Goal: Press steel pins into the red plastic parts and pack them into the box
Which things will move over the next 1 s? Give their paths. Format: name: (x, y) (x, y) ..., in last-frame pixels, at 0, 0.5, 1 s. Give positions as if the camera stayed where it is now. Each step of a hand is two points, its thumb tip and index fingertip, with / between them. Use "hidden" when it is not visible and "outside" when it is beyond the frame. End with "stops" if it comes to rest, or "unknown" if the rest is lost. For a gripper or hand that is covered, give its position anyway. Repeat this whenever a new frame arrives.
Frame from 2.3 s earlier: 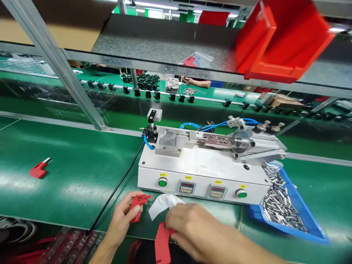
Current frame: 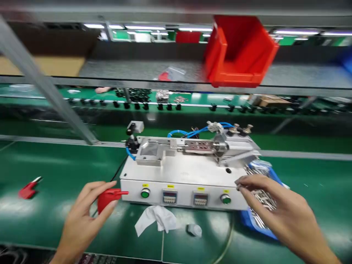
red plastic pistol-shaped part: (109, 197) (113, 198) (154, 140)
steel pin: (239, 186) (162, 141) hidden
left hand: (115, 197)/(114, 184) (114, 199)/(116, 188) (147, 141)/(149, 139)
right hand: (240, 184)/(237, 181) (164, 139)/(162, 145) (166, 154)/(159, 142)

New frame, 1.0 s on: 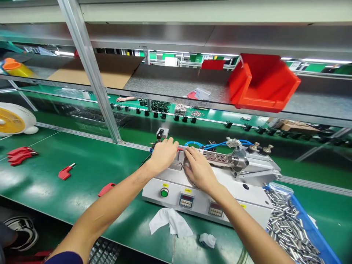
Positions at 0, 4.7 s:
right hand: (186, 163)/(182, 152) outside

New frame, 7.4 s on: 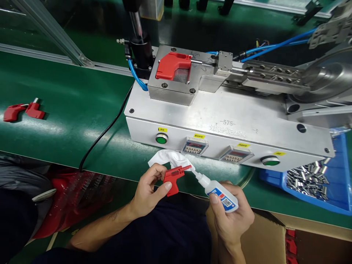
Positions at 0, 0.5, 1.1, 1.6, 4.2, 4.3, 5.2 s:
red plastic pistol-shaped part: (173, 179) (173, 179) (173, 179) (172, 177) hidden (169, 175) (159, 168)
white glue bottle: (220, 195) (220, 195) (217, 194) (233, 188) (218, 179) stops
steel pin: hidden hidden hidden hidden outside outside (213, 52)
right hand: (210, 186)/(213, 190) (209, 186)/(213, 191) (209, 185)/(211, 190) (237, 192)/(226, 183) outside outside (221, 48)/(210, 63)

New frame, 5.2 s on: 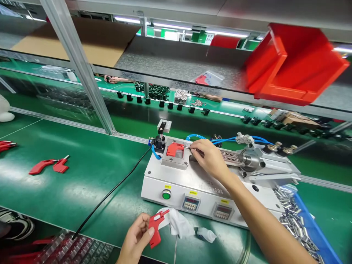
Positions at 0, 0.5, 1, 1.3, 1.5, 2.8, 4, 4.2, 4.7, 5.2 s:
red plastic pistol-shaped part: (174, 149) (173, 149) (201, 179) (208, 184) (213, 188) (210, 189) (216, 189) (212, 186) (201, 211) (201, 212)
red plastic pistol-shaped part: (156, 227) (156, 227) (148, 204) (172, 148) (179, 147) (176, 154) stops
steel pin: (179, 146) (179, 146) (179, 146) (179, 146) (179, 146) (179, 146) (227, 191) (225, 187) (221, 212) (221, 212)
left hand: (153, 224)/(153, 227) (151, 224)/(153, 228) (145, 204)/(145, 193) (169, 147)/(173, 143) (175, 145)/(177, 144) (166, 194)/(167, 194) (220, 208)/(226, 192) (212, 194)/(219, 190) (210, 214)/(210, 204) (211, 213)/(209, 207)
right hand: (193, 148)/(189, 151) (180, 146)/(177, 150) (210, 174)/(205, 174) (218, 184)/(211, 182) (223, 188)/(216, 186) (262, 224)/(258, 221) (245, 217)/(247, 212) (246, 219)/(247, 212) (247, 222)/(248, 216) (246, 222)/(247, 217)

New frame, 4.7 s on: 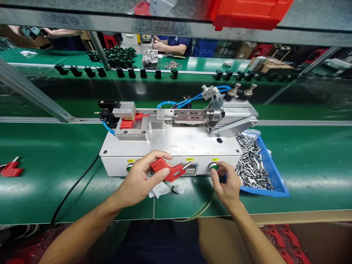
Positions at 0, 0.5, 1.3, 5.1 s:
steel pin: (186, 166) (187, 165) (175, 180) hidden
left hand: (168, 169)/(170, 161) (169, 169)/(169, 164) (160, 172)/(163, 172) unknown
right hand: (213, 168)/(214, 163) (213, 168)/(214, 163) (212, 167)/(214, 163) outside

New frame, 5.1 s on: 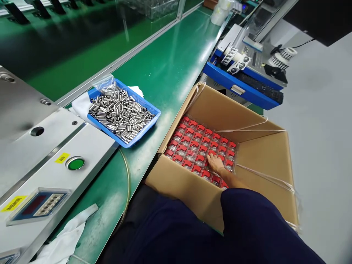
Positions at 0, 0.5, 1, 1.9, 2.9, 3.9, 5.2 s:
red plastic pistol-shaped part: hidden (210, 152) (114, 199) outside outside outside (62, 259)
white glue bottle: (73, 209) (73, 209) (73, 209) (53, 208) (52, 213) (46, 220) (87, 197)
right hand: (199, 156)/(202, 153) (201, 146)/(204, 144) (110, 216)/(113, 211) (41, 219)/(42, 214) (39, 224)/(46, 218) (35, 227)/(36, 226) (101, 193)/(85, 191)

